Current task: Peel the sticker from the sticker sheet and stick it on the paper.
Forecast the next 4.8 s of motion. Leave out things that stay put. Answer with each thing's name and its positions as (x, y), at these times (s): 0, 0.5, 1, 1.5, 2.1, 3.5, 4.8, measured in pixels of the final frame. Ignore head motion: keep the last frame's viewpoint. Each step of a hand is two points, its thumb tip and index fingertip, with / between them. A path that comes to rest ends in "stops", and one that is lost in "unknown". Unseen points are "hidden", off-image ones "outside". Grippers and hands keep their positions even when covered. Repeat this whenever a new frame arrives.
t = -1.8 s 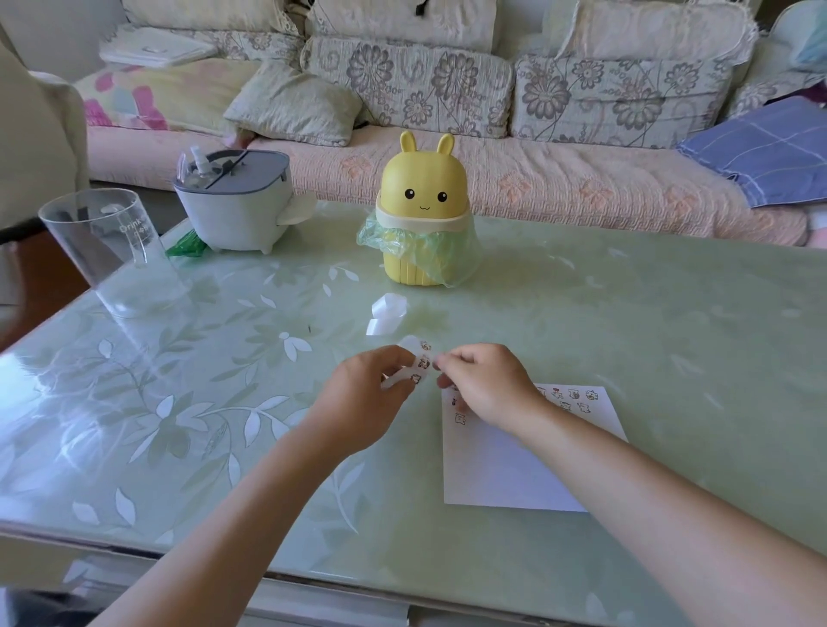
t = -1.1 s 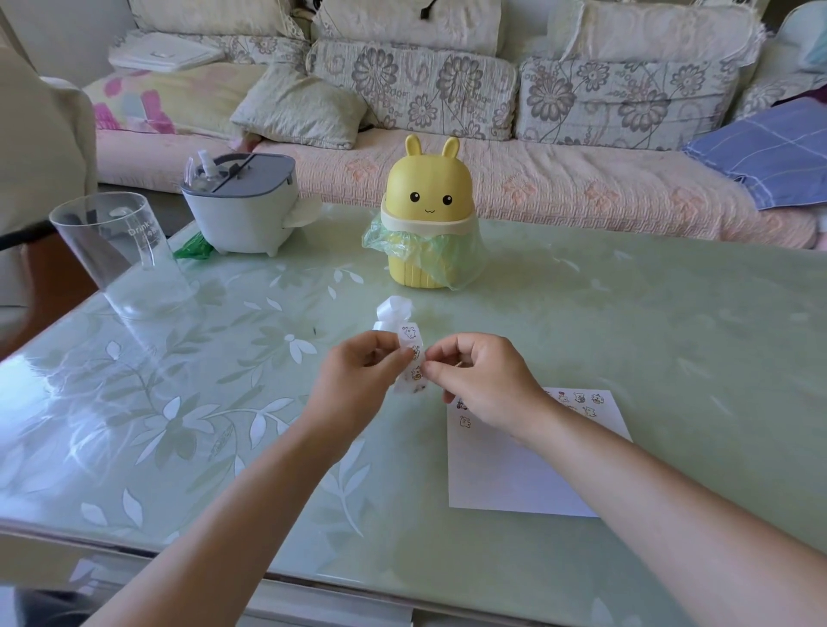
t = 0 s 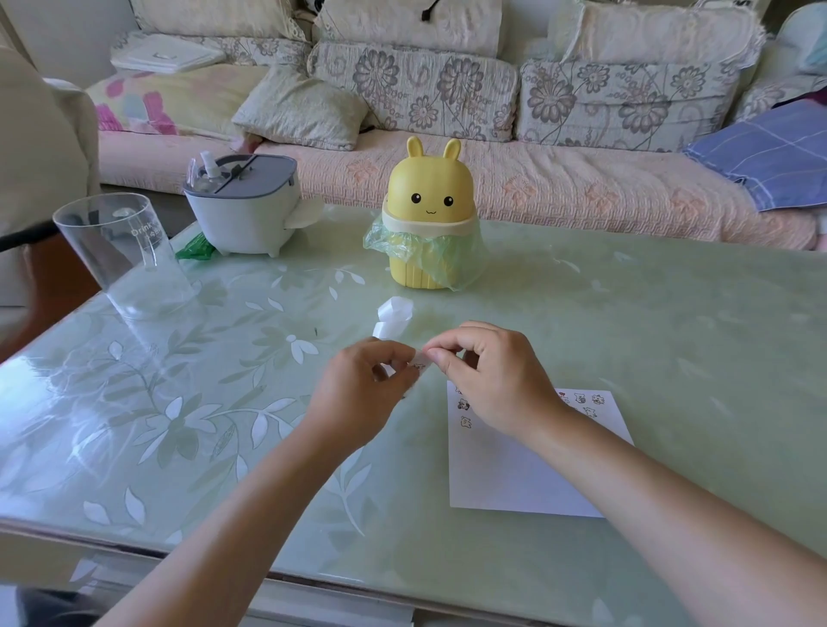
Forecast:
small cartoon sticker: (421, 358) (453, 353) (473, 359) (488, 385) (487, 418) hidden hidden
left hand: (419, 366)/(422, 366) (414, 365)/(410, 342) (459, 357)/(459, 371) (475, 381)/(476, 383) (468, 432)/(470, 398) (468, 445)/(482, 422) (482, 455)/(466, 403)
right hand: (432, 348)/(425, 352) (457, 356)/(454, 346) (479, 367)/(481, 343) (494, 378)/(497, 390) (482, 413)/(490, 416) (497, 417)/(492, 402) (511, 452)/(497, 438)

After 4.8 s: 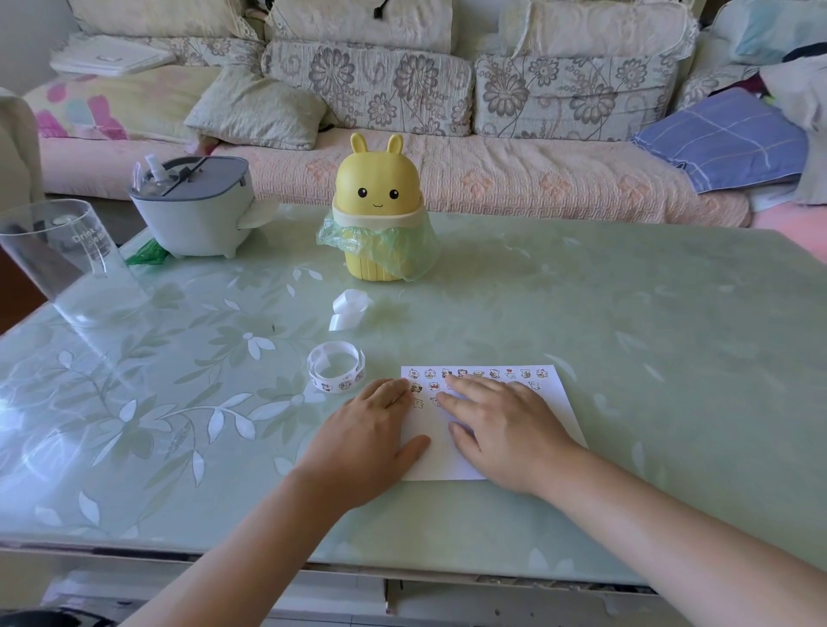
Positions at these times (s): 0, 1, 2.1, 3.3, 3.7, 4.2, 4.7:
white sticker strip: (336, 366) (348, 365) (344, 373) hidden (333, 385) stops
small cartoon sticker: hidden hidden (358, 359) (458, 391) (457, 399) (453, 400) (451, 402)
left hand: (430, 431)/(417, 385) (356, 353)/(348, 362) (349, 351)/(362, 367) (424, 380)/(431, 378) (420, 405)/(422, 396) (416, 409)/(434, 404) (420, 419)/(447, 403)
right hand: (458, 426)/(449, 416) (377, 345)/(375, 333) (363, 358)/(357, 348) (463, 387)/(463, 390) (455, 390)/(457, 395) stops

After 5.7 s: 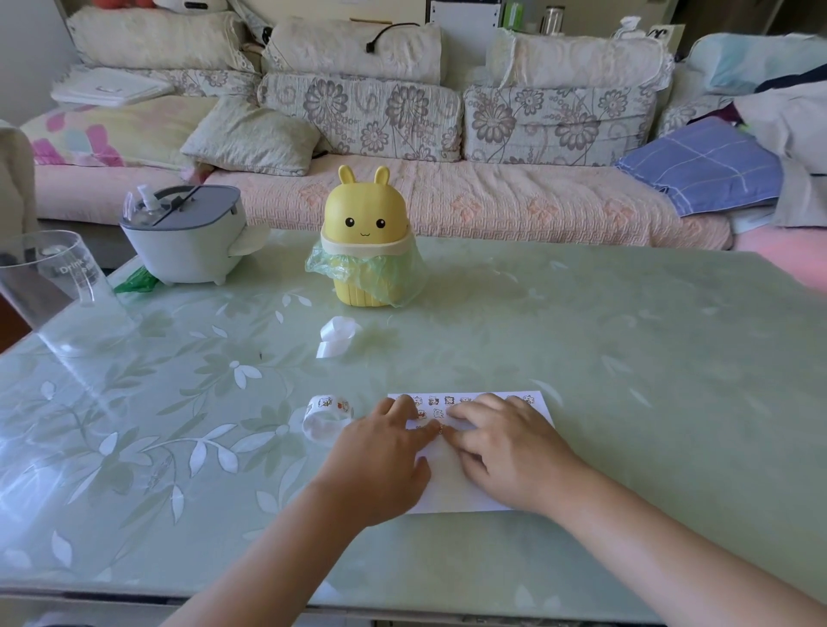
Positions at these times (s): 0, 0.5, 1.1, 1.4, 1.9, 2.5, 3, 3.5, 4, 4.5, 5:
white sticker strip: (327, 418) (327, 418) (327, 418) (327, 418) (327, 418) (327, 411) (334, 407) (343, 402) (333, 376) (340, 391) (350, 404)
left hand: (427, 451)/(443, 416) (428, 458)/(427, 427) (426, 454)/(436, 430) (405, 419)/(416, 409) (315, 419)/(322, 380) (329, 415)/(319, 407) (323, 430)/(319, 409) (337, 395)/(342, 396) (303, 357)/(292, 381) (334, 378)/(344, 384) (344, 375)/(353, 391)
right hand: (466, 449)/(455, 451) (468, 451)/(445, 439) (470, 441)/(455, 447) (441, 412)/(428, 404) (362, 400)/(346, 388) (350, 411)/(337, 396) (378, 392)/(357, 386) (373, 392)/(364, 394) (358, 384)/(351, 384) (353, 396)/(349, 397) (354, 393)/(356, 387)

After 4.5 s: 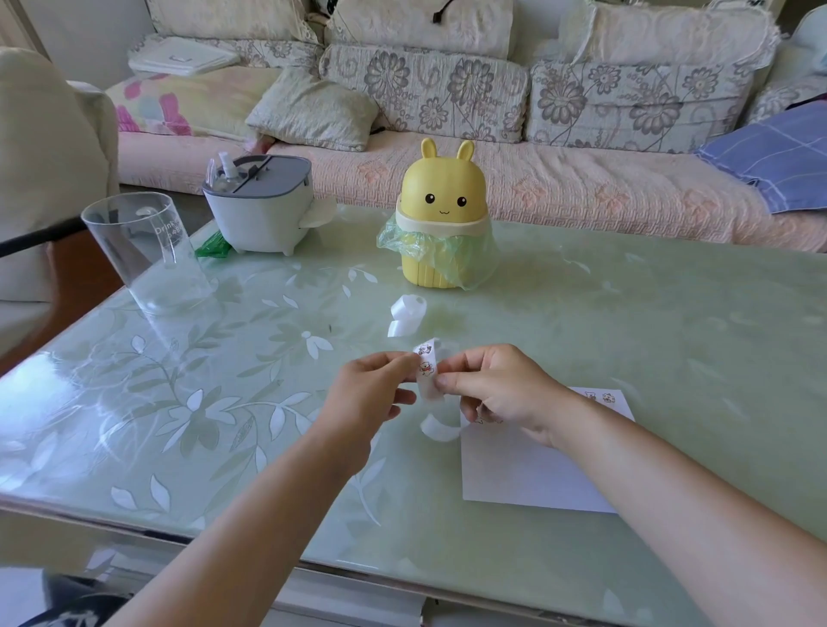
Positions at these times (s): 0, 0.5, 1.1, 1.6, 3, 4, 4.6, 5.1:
white sticker strip: (428, 371) (438, 385) (437, 388) (453, 383) (453, 382) (453, 382) (453, 382) (463, 400)
small cartoon sticker: hidden (437, 374) (438, 379) (500, 376) (532, 418) hidden (535, 420) (535, 420)
left hand: (418, 358)/(426, 364) (430, 355)/(436, 372) (430, 361)/(436, 386) (446, 356)/(425, 371) (516, 439)/(525, 431) (532, 452)/(537, 424) (520, 443)/(513, 431) (443, 378)/(444, 376)
right hand: (436, 377)/(430, 378) (438, 374)/(441, 368) (443, 381)/(443, 381) (504, 379)/(509, 379) (544, 414)/(535, 413) (550, 459)/(547, 435) (562, 423)/(551, 434) (489, 388)/(481, 392)

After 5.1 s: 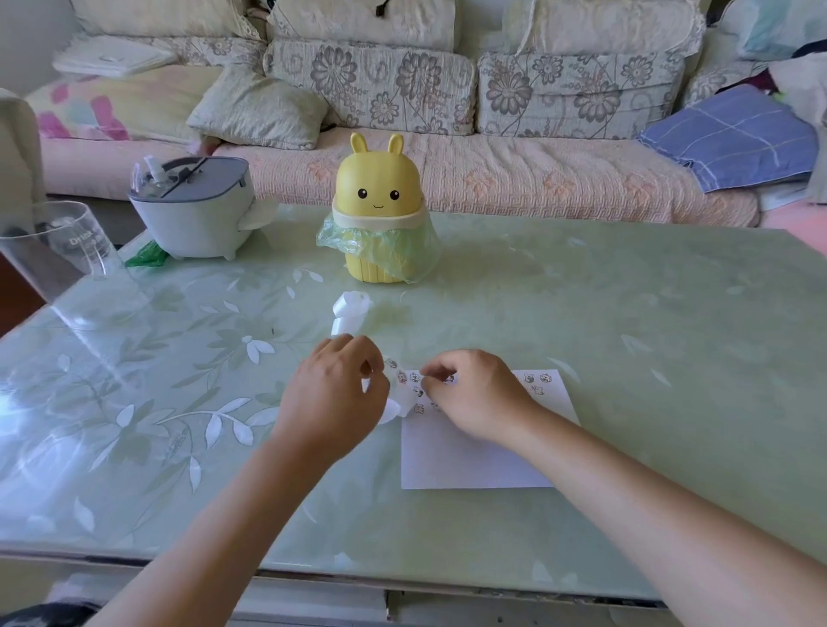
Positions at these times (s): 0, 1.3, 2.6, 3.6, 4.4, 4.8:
white sticker strip: (395, 392) (373, 380) (357, 364) stops
small cartoon sticker: hidden (374, 365) (449, 376) (492, 403) hidden hidden
left hand: (376, 371)/(377, 369) (364, 356)/(375, 374) (428, 374)/(425, 365) (465, 426)/(484, 412) (471, 430)/(479, 404) (477, 433)/(485, 406)
right hand: (425, 378)/(418, 382) (380, 366)/(374, 360) (453, 369)/(454, 369) (495, 395)/(495, 403) (497, 403)/(491, 394) (505, 444)/(495, 412)

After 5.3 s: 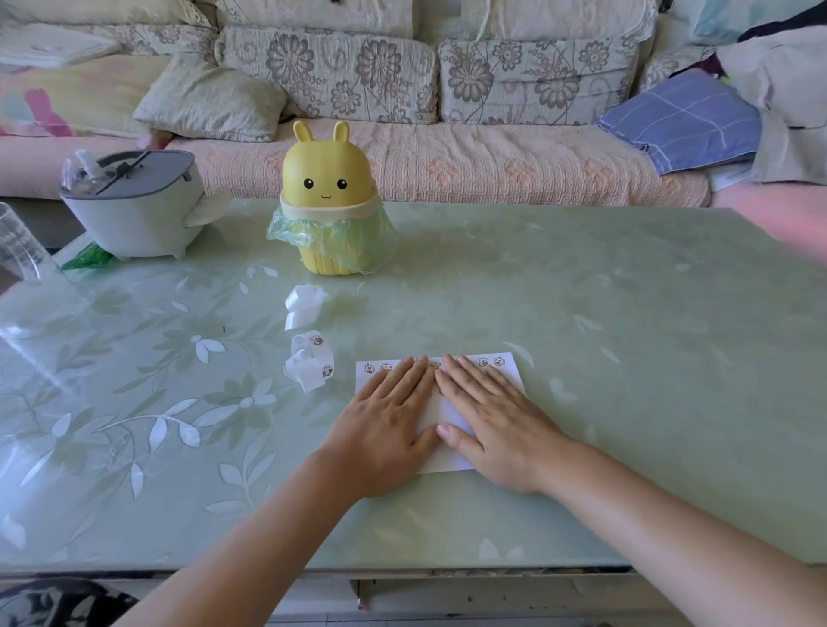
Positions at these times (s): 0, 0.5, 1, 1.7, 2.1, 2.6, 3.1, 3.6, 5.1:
white sticker strip: (309, 361) (309, 361) (309, 361) (313, 359) (310, 360) (321, 340) (312, 369) stops
small cartoon sticker: hidden hidden hidden hidden hidden (320, 347) (310, 353) (311, 356) (465, 386)
left hand: (440, 420)/(434, 361) (428, 415)/(398, 354) (423, 412)/(397, 353) (326, 378)/(293, 345) (314, 372)/(298, 352) (277, 358)/(304, 338) (294, 339)/(308, 359) (299, 339)/(311, 362) (431, 408)/(439, 392)
right hand: (444, 422)/(439, 362) (442, 411)/(476, 349) (443, 392)/(474, 343) (346, 347)/(342, 337) (329, 357)/(327, 365) (333, 337)/(327, 347) (317, 347)/(323, 334) (318, 350)/(305, 347) (463, 377)/(466, 380)

